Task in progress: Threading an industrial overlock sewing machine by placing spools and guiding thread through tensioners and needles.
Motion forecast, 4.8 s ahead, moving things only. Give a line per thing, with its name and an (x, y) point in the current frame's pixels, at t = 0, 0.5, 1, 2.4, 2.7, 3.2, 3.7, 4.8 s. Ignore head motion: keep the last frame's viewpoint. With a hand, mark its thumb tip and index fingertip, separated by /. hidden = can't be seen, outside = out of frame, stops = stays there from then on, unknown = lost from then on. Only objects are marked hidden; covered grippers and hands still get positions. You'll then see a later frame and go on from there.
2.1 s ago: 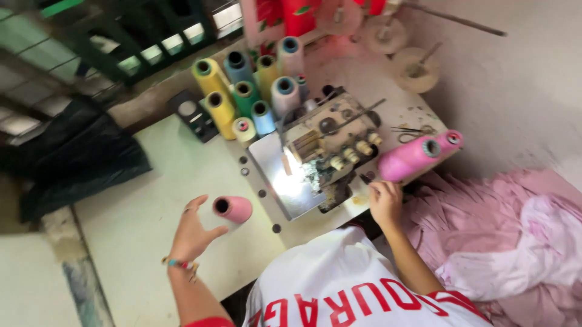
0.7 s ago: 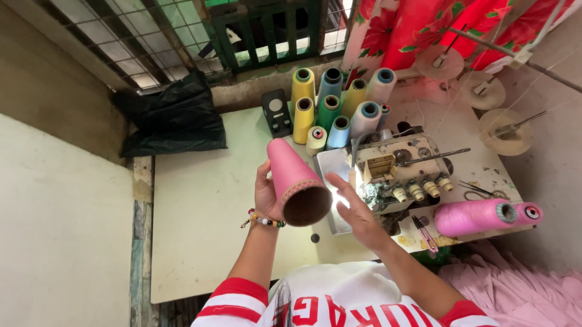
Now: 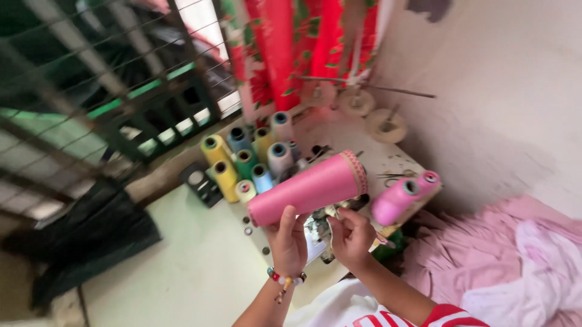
slim dusty-pink thread cone: (309, 189) (431, 180) (423, 51) (386, 69) (397, 59) stops
left hand: (291, 209)/(278, 189) (420, 235)/(395, 191) (301, 170)/(281, 146) outside outside (436, 30)/(441, 8) outside/(420, 13) (455, 2)/outside
right hand: (334, 219)/(341, 213) (420, 192)/(450, 186) (407, 66)/(426, 53) (363, 61)/(362, 44) (373, 46)/(383, 51) outside/(445, 15) (439, 18)/(436, 25) outside

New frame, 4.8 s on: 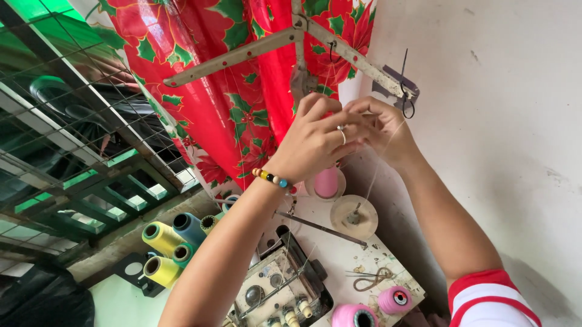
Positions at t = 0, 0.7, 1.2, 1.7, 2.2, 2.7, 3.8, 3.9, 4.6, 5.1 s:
left hand: (367, 144)/(348, 139) (329, 130)/(324, 132) (336, 138)/(333, 130) (328, 145)/(346, 137) (326, 130)/(340, 114) (342, 131)/(334, 119) (343, 136)/(343, 145) (345, 141)/(343, 147) (276, 107)/(268, 121) (327, 136)/(321, 127)
right hand: (349, 117)/(346, 118) (335, 144)/(337, 141) (340, 134)/(342, 122) (346, 122)/(343, 125) (352, 124)/(350, 125) (348, 126)/(347, 128) (340, 127)/(337, 128) (340, 127)/(337, 128) (342, 130)/(342, 134) (340, 135)/(339, 136)

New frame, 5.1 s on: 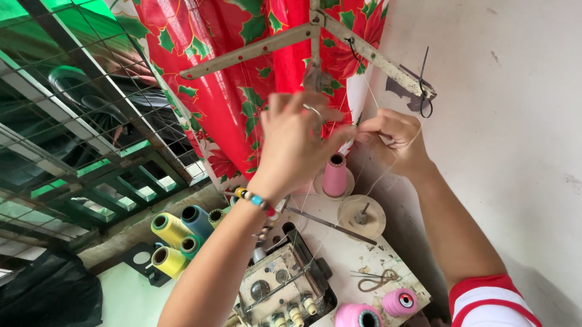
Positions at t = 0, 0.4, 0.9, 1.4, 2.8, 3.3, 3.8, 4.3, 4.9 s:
left hand: (344, 133)/(337, 124) (349, 120)/(346, 121) (341, 108)/(337, 112) (347, 126)/(322, 99) (336, 120)/(331, 113) (335, 127)/(346, 119) (345, 102)/(347, 93) (315, 100)/(318, 101) (296, 183)/(300, 167)
right hand: (355, 133)/(354, 134) (370, 126)/(370, 105) (344, 132)/(343, 135) (346, 116)/(349, 113) (327, 128)/(333, 127) (343, 107)/(339, 106) (351, 109)/(350, 107) (353, 101)/(352, 103) (387, 233)/(368, 223)

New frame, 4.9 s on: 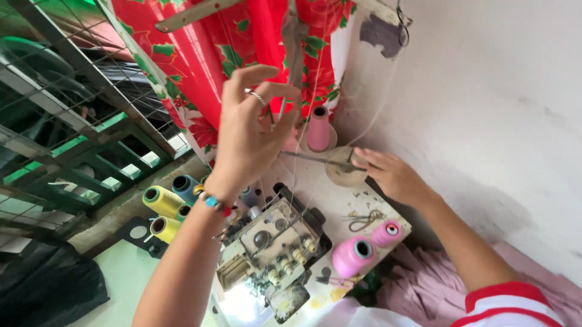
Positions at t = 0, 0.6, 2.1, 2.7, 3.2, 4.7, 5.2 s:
large bright pink thread cone: (353, 256) (348, 257) (457, 225) (423, 232) (370, 245) (348, 146) (353, 149)
left hand: (293, 112)/(295, 94) (325, 254)/(330, 226) (421, 224)/(444, 194) (393, 209)/(427, 210) (363, 232)/(398, 233) (364, 162)/(338, 139) (366, 165)/(342, 143)
right hand: (372, 169)/(355, 161) (346, 270)/(365, 229) (344, 259)/(343, 250) (429, 250)/(423, 252) (482, 211)/(480, 213) (419, 185)/(419, 188) (398, 136)/(404, 138)

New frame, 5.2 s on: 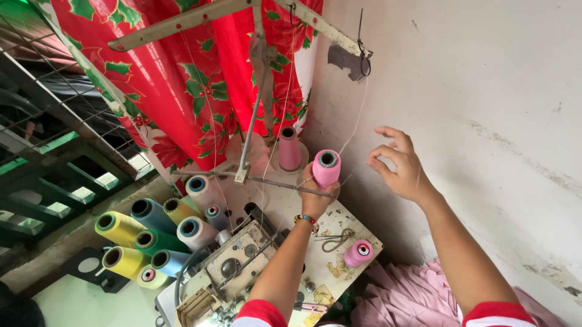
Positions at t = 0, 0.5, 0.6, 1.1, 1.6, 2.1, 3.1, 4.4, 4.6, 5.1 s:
left hand: (339, 186)/(314, 164) (336, 186)/(307, 164) (337, 192)/(300, 165) (375, 186)/(408, 141) (426, 140)/(388, 151) (431, 144)/(417, 123) (361, 125)/(357, 117) (371, 118)/(367, 110) (367, 120)/(363, 117) (359, 120)/(357, 118)
right hand: (368, 161)/(373, 163) (338, 140)/(340, 143) (341, 139)/(341, 143) (400, 163)/(401, 170) (439, 149)/(439, 150) (422, 109)/(421, 115) (350, 138)/(356, 134) (381, 106)/(377, 107) (379, 108)/(377, 107) (384, 107)/(381, 110)

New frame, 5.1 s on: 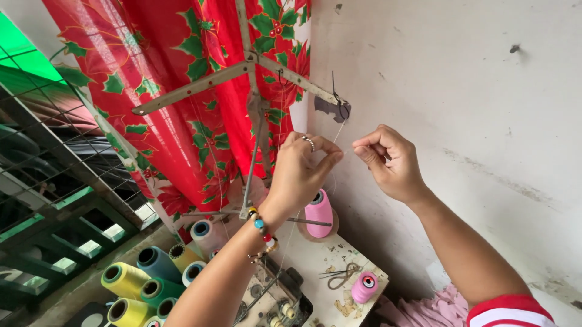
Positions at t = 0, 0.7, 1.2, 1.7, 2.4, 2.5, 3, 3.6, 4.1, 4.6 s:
small pink thread spool with red-and-white label: (365, 287) (365, 287) (365, 282) outside outside outside outside outside (315, 308) (253, 213)
left hand: (339, 157)/(337, 156) (354, 258)/(364, 239) (241, 266)/(247, 254) outside/(319, 263) outside outside outside outside outside/(280, 313) (220, 195)/(227, 188)
right hand: (359, 145)/(357, 147) (417, 183)/(432, 160) (359, 289)/(366, 269) (360, 284)/(328, 240) outside/(254, 290) outside/(253, 289) outside outside (334, 299)/(342, 276) (258, 223)/(270, 202)

